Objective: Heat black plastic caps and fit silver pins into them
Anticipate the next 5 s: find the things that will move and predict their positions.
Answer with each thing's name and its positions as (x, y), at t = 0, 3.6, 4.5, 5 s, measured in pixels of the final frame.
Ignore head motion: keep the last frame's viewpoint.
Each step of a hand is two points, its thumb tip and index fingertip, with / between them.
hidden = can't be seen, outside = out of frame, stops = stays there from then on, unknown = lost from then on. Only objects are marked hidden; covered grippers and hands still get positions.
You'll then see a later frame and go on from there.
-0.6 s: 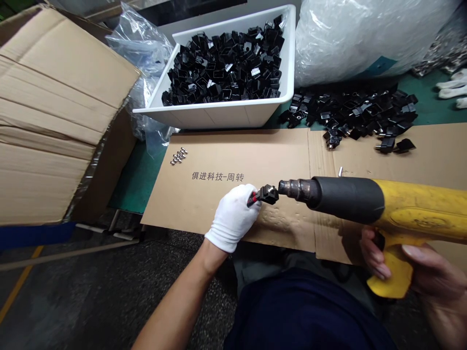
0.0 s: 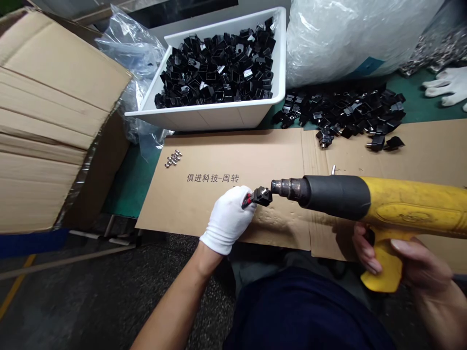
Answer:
red and black pliers: (250, 199) (313, 204) (254, 227) (254, 220)
black plastic cap: (263, 196) hidden (265, 206) (266, 203)
L-shaped hex key: (333, 170) (333, 170) (342, 178) (298, 199)
right hand: (393, 239)/(361, 234) (316, 221)/(292, 200) (350, 183)/(350, 186) (317, 215)/(307, 189)

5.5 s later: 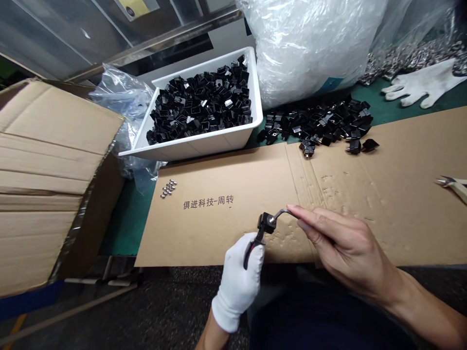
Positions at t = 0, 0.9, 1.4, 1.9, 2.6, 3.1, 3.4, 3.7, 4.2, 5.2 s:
red and black pliers: (257, 240) (268, 266) (271, 267) (272, 267) (272, 266) stops
black plastic cap: (267, 223) (273, 250) (276, 251) (276, 251) (276, 250) (276, 250) (277, 250) stops
L-shaped hex key: (287, 212) (284, 239) (276, 238) (276, 238) (278, 239) (279, 240) (280, 242) (283, 243) (281, 241) (281, 240)
silver pin: (271, 221) (276, 247) (280, 248) (280, 248) (280, 247) stops
left hand: (261, 246)/(266, 242) (265, 270)/(278, 284) (268, 266)/(282, 282) (270, 266)/(282, 288) (271, 266)/(283, 289) (272, 266)/(286, 289) (273, 266)/(286, 287) (272, 268)/(285, 287) (273, 267)/(284, 287) (272, 267)/(282, 284)
right hand: (305, 229)/(288, 209) (297, 248)/(280, 235) (295, 251)/(279, 236) (296, 258)/(281, 237) (297, 260)/(282, 237) (297, 260)/(284, 238) (298, 261)/(286, 238) (300, 261)/(291, 239) (300, 255)/(288, 237) (298, 249)/(286, 235)

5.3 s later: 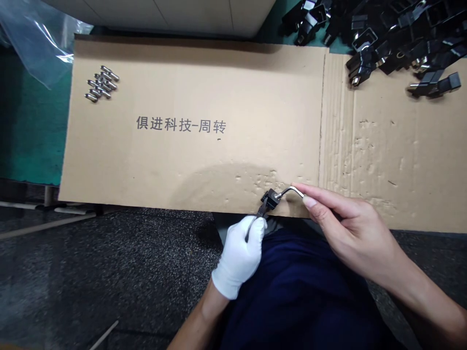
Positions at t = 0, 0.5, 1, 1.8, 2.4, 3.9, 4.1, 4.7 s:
left hand: (261, 219)/(264, 233) (260, 218)/(263, 233) (260, 218)/(263, 233) (260, 218)/(263, 233) (270, 213)/(269, 226) (259, 216)/(267, 234) stops
right hand: (307, 204)/(293, 187) (308, 200)/(293, 186) (306, 197)/(290, 183) (307, 191)/(290, 183) (305, 190)/(288, 186) (305, 192)/(288, 185) (305, 199)/(288, 186) (304, 204)/(288, 186)

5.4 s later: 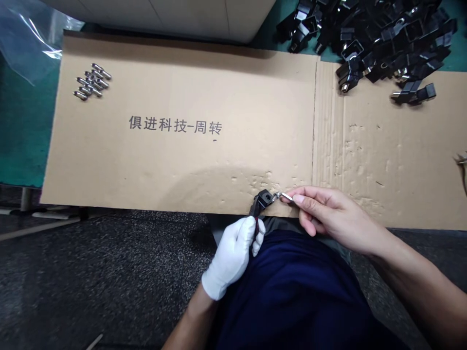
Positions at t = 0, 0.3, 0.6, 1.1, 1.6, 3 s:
red and black pliers: (255, 213) (255, 213) (255, 219) (274, 146) (280, 147) (276, 148)
black plastic cap: (264, 199) (263, 198) (267, 202) (297, 127) (308, 126) (308, 126)
L-shaped hex key: (290, 198) (307, 208) (325, 207) (362, 186) (369, 190) (357, 180)
silver pin: (276, 196) (284, 193) (303, 190) (341, 178) (350, 180) (339, 164)
left hand: (252, 217)/(263, 234) (253, 218)/(263, 234) (255, 229)/(257, 241) (279, 154)/(260, 146) (284, 155)/(267, 139) (279, 170)/(269, 152)
right hand: (293, 197)/(283, 205) (301, 196)/(291, 209) (316, 194)/(308, 210) (380, 186)/(343, 195) (385, 196)/(355, 199) (371, 176)/(339, 185)

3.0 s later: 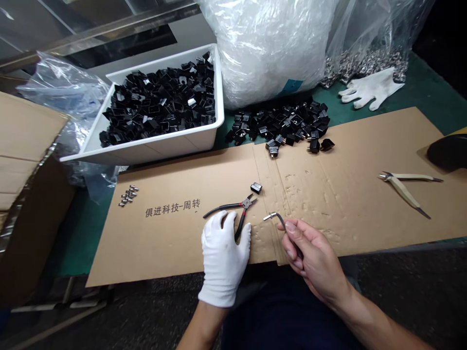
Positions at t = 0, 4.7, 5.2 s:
L-shaped hex key: (285, 226) (386, 103) (312, 211)
silver pin: (269, 217) (385, 84) (294, 201)
right hand: (287, 222)/(278, 231) (392, 86)/(372, 95) (321, 207)/(302, 220)

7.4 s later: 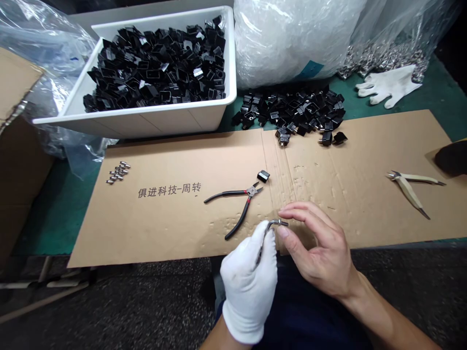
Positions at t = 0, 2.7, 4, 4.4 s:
L-shaped hex key: (264, 238) (389, 112) (437, 77) (438, 71)
silver pin: (282, 223) (403, 82) (427, 59) hidden
right hand: (284, 232)/(280, 219) (388, 104)/(379, 109) (427, 77)/(428, 78) (429, 82)/(437, 76)

